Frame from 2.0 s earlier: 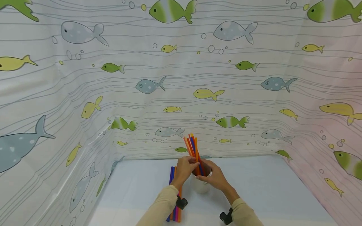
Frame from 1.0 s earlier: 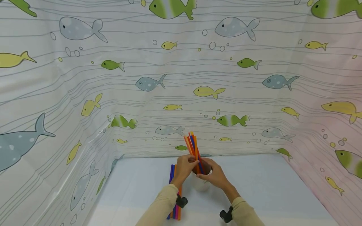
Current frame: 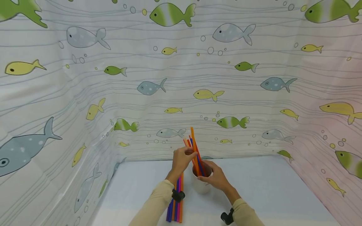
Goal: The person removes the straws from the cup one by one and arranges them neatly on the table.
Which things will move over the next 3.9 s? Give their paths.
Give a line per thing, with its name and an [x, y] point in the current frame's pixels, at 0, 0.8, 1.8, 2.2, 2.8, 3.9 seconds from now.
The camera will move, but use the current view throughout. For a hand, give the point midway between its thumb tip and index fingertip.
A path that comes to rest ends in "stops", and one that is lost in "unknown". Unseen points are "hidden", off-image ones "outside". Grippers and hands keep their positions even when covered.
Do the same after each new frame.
orange straw: [196, 150] [181, 145] [164, 170] [164, 179] [164, 188] [167, 191]
left hand: [193, 152] [178, 142] [163, 163] [163, 173] [163, 182] [166, 186]

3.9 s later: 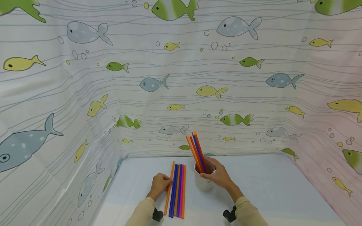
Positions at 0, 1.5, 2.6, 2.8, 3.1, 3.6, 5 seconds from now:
left hand: [168, 183] [168, 181] [188, 162] [190, 160] [192, 159] [195, 159] [190, 150]

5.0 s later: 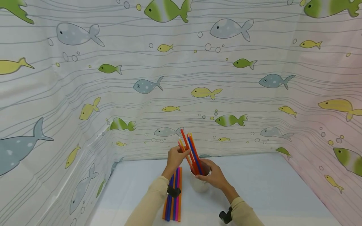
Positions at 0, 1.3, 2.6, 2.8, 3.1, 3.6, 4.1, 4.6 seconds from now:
red straw: [189, 150] [156, 132] [156, 174] [158, 179] [159, 183] [161, 187] [162, 190] [163, 190]
left hand: [186, 151] [151, 130] [152, 167] [154, 171] [155, 174] [158, 179] [160, 181] [161, 182]

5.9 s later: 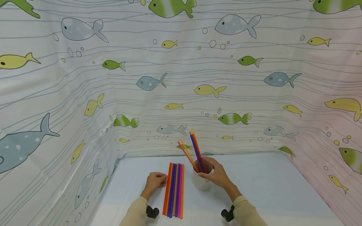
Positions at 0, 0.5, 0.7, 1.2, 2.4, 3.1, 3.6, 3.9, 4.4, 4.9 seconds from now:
blue straw: [197, 154] [197, 154] [197, 154] [197, 154] [198, 154] [196, 154] [194, 152] [192, 149] [182, 140] [167, 130]
left hand: [163, 178] [171, 166] [176, 162] [187, 157] [194, 155] [193, 156] [191, 152] [188, 147] [178, 137] [162, 128]

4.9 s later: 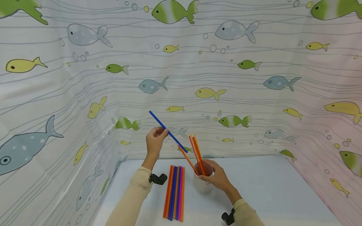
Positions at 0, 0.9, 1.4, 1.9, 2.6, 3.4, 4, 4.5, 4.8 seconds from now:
blue straw: [169, 132] [153, 146] [155, 161] [158, 173] [161, 184] [165, 185] stops
left hand: [163, 130] [148, 139] [153, 153] [156, 164] [160, 175] [162, 179] stops

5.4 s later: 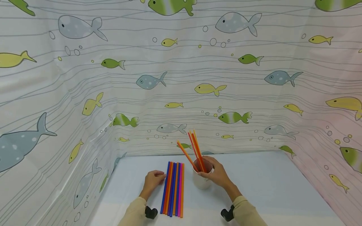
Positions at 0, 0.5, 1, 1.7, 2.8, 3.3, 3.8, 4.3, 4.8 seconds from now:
red straw: hidden hidden hidden [197, 154] [198, 154] [197, 153] [193, 148] [183, 147] [172, 142]
left hand: [161, 176] [168, 165] [182, 158] [192, 154] [195, 154] [195, 153] [190, 147] [178, 142] [166, 138]

